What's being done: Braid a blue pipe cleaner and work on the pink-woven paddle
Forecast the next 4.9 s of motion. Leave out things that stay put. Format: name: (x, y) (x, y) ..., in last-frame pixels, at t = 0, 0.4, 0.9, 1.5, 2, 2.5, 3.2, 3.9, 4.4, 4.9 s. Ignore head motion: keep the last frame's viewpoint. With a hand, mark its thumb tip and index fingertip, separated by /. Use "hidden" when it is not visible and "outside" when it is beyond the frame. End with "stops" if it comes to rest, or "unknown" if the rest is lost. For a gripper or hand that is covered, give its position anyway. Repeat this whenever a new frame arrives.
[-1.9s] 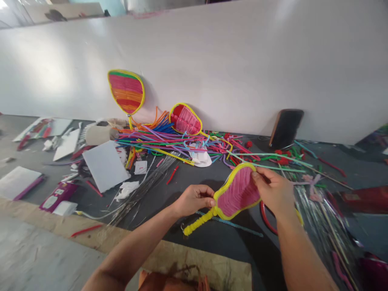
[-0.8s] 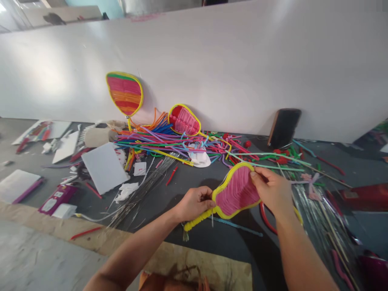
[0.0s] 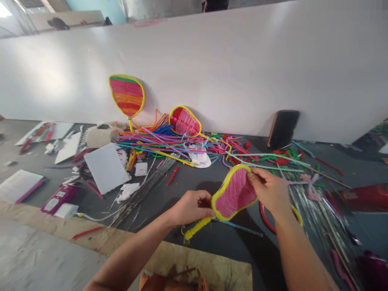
pink woven paddle with yellow rim and handle: (234, 194) (233, 190) (232, 191) (228, 191) (219, 214) (215, 212) (213, 216) (212, 212) (216, 209) (215, 213)
left hand: (217, 215)/(213, 208) (207, 200)/(206, 210) (210, 201)/(216, 185) (205, 194)/(217, 189) (205, 202)/(203, 205) (206, 188)/(210, 183) (213, 183)/(218, 182) (202, 179)/(208, 178) (209, 177)/(214, 175) (217, 182)/(221, 182)
right hand: (249, 173)/(245, 170) (250, 173)/(247, 171) (249, 174)/(245, 173) (244, 175)/(240, 173) (229, 187)/(223, 187) (225, 186)/(220, 184) (222, 188)/(218, 185) (224, 191)/(217, 186) (228, 184)/(223, 186) (224, 183)/(219, 185)

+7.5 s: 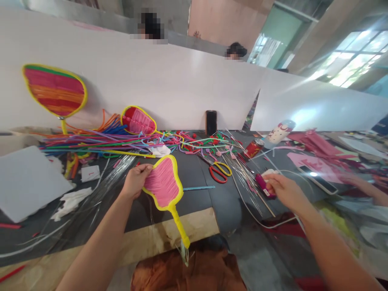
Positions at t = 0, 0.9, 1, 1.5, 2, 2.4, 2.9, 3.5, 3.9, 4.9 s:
pink woven paddle with yellow rim and handle: (164, 184) (165, 189) (164, 190) (169, 201) (173, 202) (173, 203) (176, 206) (174, 206) (178, 200) (180, 184)
left hand: (154, 167)/(154, 168) (154, 168)/(156, 171) (155, 169)/(156, 172) (159, 176)/(162, 180) (162, 175)/(165, 179) (162, 174)/(165, 178) (164, 176)/(167, 180) (164, 180)/(169, 184) (168, 178)/(172, 182) (173, 168)/(177, 173)

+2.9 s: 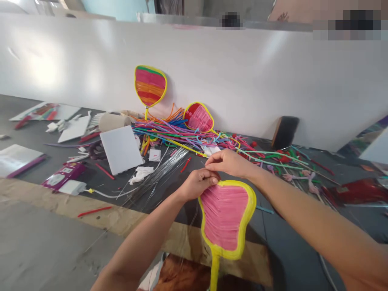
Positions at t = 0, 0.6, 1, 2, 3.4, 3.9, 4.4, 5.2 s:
pink woven paddle with yellow rim and handle: (226, 218) (223, 217) (232, 214) (237, 197) stops
left hand: (218, 180)/(219, 184) (217, 183)/(220, 189) (223, 183)/(226, 189) (230, 174)/(233, 181) (234, 174)/(239, 178) stops
right hand: (207, 167)/(206, 169) (244, 173)/(243, 177) (246, 184)/(242, 190) (249, 176)/(245, 181) (252, 177)/(245, 182) (254, 177)/(246, 180) (253, 176)/(245, 180) (247, 175)/(241, 179)

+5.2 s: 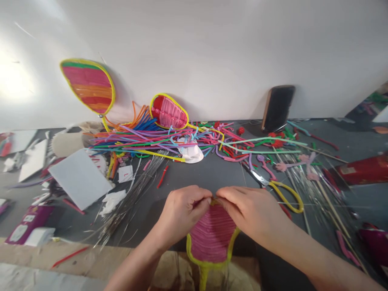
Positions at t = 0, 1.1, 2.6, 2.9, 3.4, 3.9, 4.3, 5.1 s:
pink woven paddle with yellow rim and handle: (212, 234) (209, 231) (209, 232) (209, 230) (210, 231) (210, 230) (209, 228) (205, 221)
left hand: (205, 200)/(214, 203) (201, 198)/(208, 203) (204, 197)/(209, 202) (205, 195)/(210, 200) (206, 197)/(211, 202) (203, 197)/(212, 199) (205, 193)/(211, 195) (202, 186)/(207, 188)
right hand: (223, 197)/(218, 202) (239, 195)/(229, 198) (229, 198)/(220, 199) (229, 197)/(221, 198) (228, 196)/(218, 190) (221, 194)/(215, 198) (219, 191)/(215, 195) (213, 185)/(210, 189)

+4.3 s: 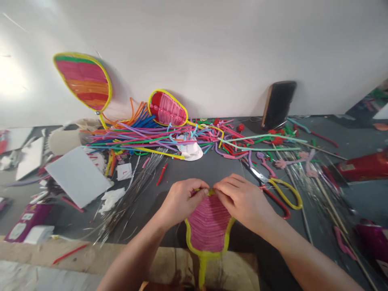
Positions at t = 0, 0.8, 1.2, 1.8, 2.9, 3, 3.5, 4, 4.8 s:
pink woven paddle with yellow rim and handle: (209, 225) (205, 219) (206, 217) stops
left hand: (204, 190)/(210, 193) (201, 184)/(206, 185) (201, 182)/(206, 184) (202, 184)/(206, 188) (204, 182)/(206, 187) (204, 181)/(206, 186) (203, 181)/(204, 186) (203, 181)/(203, 187) (201, 179)/(206, 181)
right hand: (219, 188)/(214, 192) (212, 183)/(209, 186) (214, 181)/(209, 184) (213, 184)/(209, 185) (212, 181)/(211, 184) (212, 180)/(211, 183) (214, 182)/(209, 178) (217, 178)/(208, 177) (210, 179)/(208, 181)

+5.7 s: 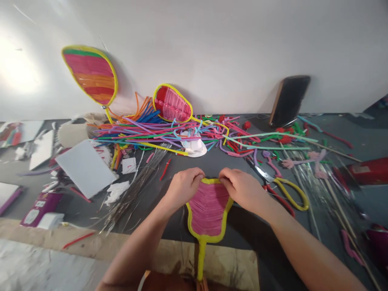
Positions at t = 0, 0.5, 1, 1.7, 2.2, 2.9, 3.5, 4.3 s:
pink woven paddle with yellow rim and handle: (208, 211) (210, 227) (210, 240) (213, 242) (213, 245) (212, 241) (210, 240) (204, 224)
left hand: (201, 176)/(206, 179) (201, 190)/(208, 195) (201, 198)/(210, 203) (204, 200)/(214, 203) (203, 202)/(213, 207) (206, 199)/(214, 202) (207, 197)/(212, 205) (199, 190)/(203, 195)
right hand: (224, 179)/(221, 182) (230, 188)/(223, 192) (225, 195)/(217, 202) (232, 195)/(222, 200) (229, 196)/(220, 202) (232, 196)/(222, 203) (230, 199)/(221, 207) (295, 220)/(287, 216)

